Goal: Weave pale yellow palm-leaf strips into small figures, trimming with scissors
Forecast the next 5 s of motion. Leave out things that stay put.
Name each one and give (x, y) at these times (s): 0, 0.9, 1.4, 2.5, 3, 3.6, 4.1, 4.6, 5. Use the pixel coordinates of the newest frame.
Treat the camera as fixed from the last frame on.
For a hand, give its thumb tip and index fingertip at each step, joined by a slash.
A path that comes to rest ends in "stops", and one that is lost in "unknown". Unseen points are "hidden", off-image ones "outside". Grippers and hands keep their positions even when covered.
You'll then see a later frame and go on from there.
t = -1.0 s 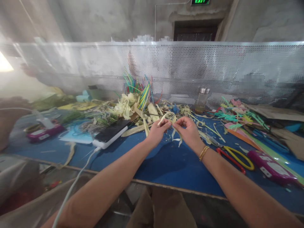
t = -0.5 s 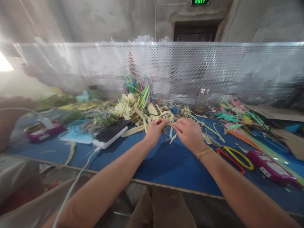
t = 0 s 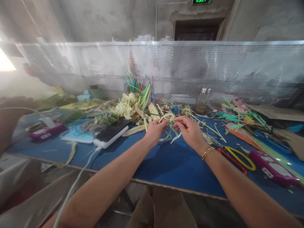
left hand: (170, 121)/(165, 126) (176, 125)/(170, 129) (176, 125)/(173, 127) (177, 130)/(171, 134) (175, 131)/(171, 132) (176, 131)/(171, 131) (175, 127)/(175, 123) (171, 126)/(175, 126) (174, 129)/(179, 130)
right hand: (178, 124)/(174, 122) (176, 125)/(176, 128) (176, 125)/(178, 126) (175, 131)/(177, 133) (176, 130)/(177, 129) (175, 128)/(174, 128) (176, 124)/(180, 127) stops

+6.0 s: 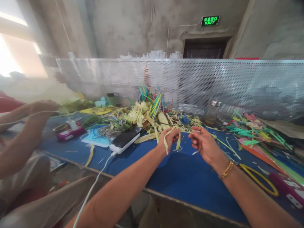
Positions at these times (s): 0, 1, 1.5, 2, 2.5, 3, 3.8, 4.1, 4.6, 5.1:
pale yellow palm-leaf strip weaving: (179, 132) (182, 135) (184, 136) (185, 136) (185, 137) (185, 139) (192, 147) (194, 147) (196, 149) (185, 136)
left hand: (181, 129)/(178, 133) (183, 132)/(178, 132) (187, 134)/(183, 133) (188, 136)/(185, 134) (189, 137)/(186, 134) (189, 136)/(186, 137) (194, 146)/(192, 148) (196, 148)/(195, 151) (196, 150)/(193, 153) (191, 140)/(187, 139)
right hand: (193, 132)/(193, 130) (201, 130)/(196, 131) (185, 141)/(189, 146) (188, 144)/(192, 148) (187, 143)/(192, 146) (186, 137)/(193, 144) (199, 128)/(202, 133) (210, 124)/(213, 129) (216, 122)/(218, 127) (196, 130)/(193, 136)

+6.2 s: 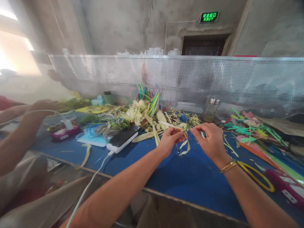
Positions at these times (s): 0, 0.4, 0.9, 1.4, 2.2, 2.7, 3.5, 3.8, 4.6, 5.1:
pale yellow palm-leaf strip weaving: (185, 134) (184, 134) (182, 131) (181, 130) (181, 132) (179, 131) (182, 134) (182, 135) (184, 138) (184, 141)
left hand: (185, 133)/(181, 132) (184, 132)/(183, 133) (182, 130)/(179, 129) (184, 133)/(183, 132) (184, 132)/(182, 134) (181, 130)/(179, 130) (184, 133)/(185, 136) (182, 131)/(184, 135) (186, 135)/(186, 141) (187, 138)/(190, 143)
right hand: (192, 131)/(194, 132) (186, 137)/(189, 140) (186, 138)/(189, 143) (185, 137)/(184, 134) (190, 134)/(190, 139) (191, 133)/(191, 138) (185, 137)/(186, 142) (186, 138)/(187, 144) (183, 129)/(184, 133) (185, 127)/(184, 130)

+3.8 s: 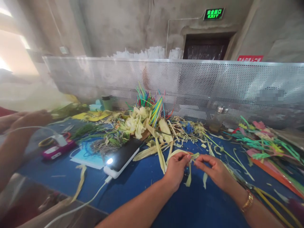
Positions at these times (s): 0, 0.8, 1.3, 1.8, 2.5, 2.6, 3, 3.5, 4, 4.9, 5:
pale yellow palm-leaf strip weaving: (192, 158) (195, 163) (194, 166) (192, 158) (195, 164) (195, 164) (193, 155) (191, 156) (191, 154) (195, 159) (194, 158)
left hand: (193, 155)/(193, 157) (197, 160)/(196, 165) (199, 163)/(202, 168) (194, 158)/(195, 156) (198, 163)/(196, 165) (199, 163)/(196, 165) (193, 155)/(192, 156) (196, 158)/(193, 161) (193, 154)/(193, 156) (198, 162)/(196, 159) (197, 161)/(195, 160)
right hand: (197, 162)/(198, 168) (194, 153)/(194, 156) (196, 148)/(193, 150) (197, 157)/(197, 160) (199, 156)/(199, 158) (199, 155)/(199, 157) (202, 152)/(202, 149) (196, 158)/(196, 160) (198, 157)/(200, 159) (200, 158)/(198, 158) (200, 158)/(199, 160)

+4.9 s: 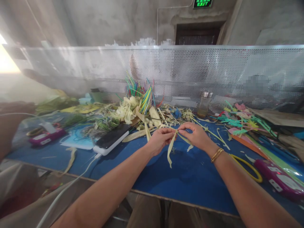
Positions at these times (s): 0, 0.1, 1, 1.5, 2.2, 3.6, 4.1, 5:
left hand: (177, 134)/(176, 134) (177, 133)/(175, 134) (178, 135)/(175, 137) (178, 138)/(175, 139) (179, 136)/(178, 137) (181, 140)/(179, 140) (180, 136)/(178, 140) (178, 133)/(176, 136)
right hand: (180, 132)/(179, 132) (180, 132)/(180, 134) (176, 131)/(179, 134) (177, 128)/(182, 133) (183, 125)/(184, 129) (179, 128)/(181, 132) (179, 128)/(181, 132) (180, 127)/(178, 133)

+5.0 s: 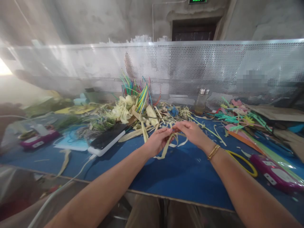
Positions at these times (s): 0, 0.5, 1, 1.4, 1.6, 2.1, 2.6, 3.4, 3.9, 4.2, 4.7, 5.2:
pale yellow palm-leaf strip weaving: (172, 134) (171, 134) (171, 135) (171, 134) (172, 132) (168, 130) (166, 129) (170, 129) (172, 131) (171, 130) stops
left hand: (173, 131)/(172, 134) (174, 132)/(171, 135) (174, 135)/(172, 136) (173, 133)/(171, 135) (171, 131)/(172, 134) (169, 128)/(168, 126) (168, 128)/(166, 130) (171, 130)/(170, 131) (173, 130)/(172, 137) (174, 131)/(172, 136) (171, 129)/(169, 128) (172, 130)/(169, 131)
right hand: (176, 124)/(173, 131) (176, 130)/(177, 133) (177, 129)/(179, 133) (176, 129)/(178, 132) (177, 128)/(179, 132) (168, 133)/(174, 137) (165, 133)/(168, 141) (174, 125)/(172, 130) (174, 126)/(174, 131) (173, 126)/(174, 130) (170, 130)/(171, 130) (173, 129)/(173, 132)

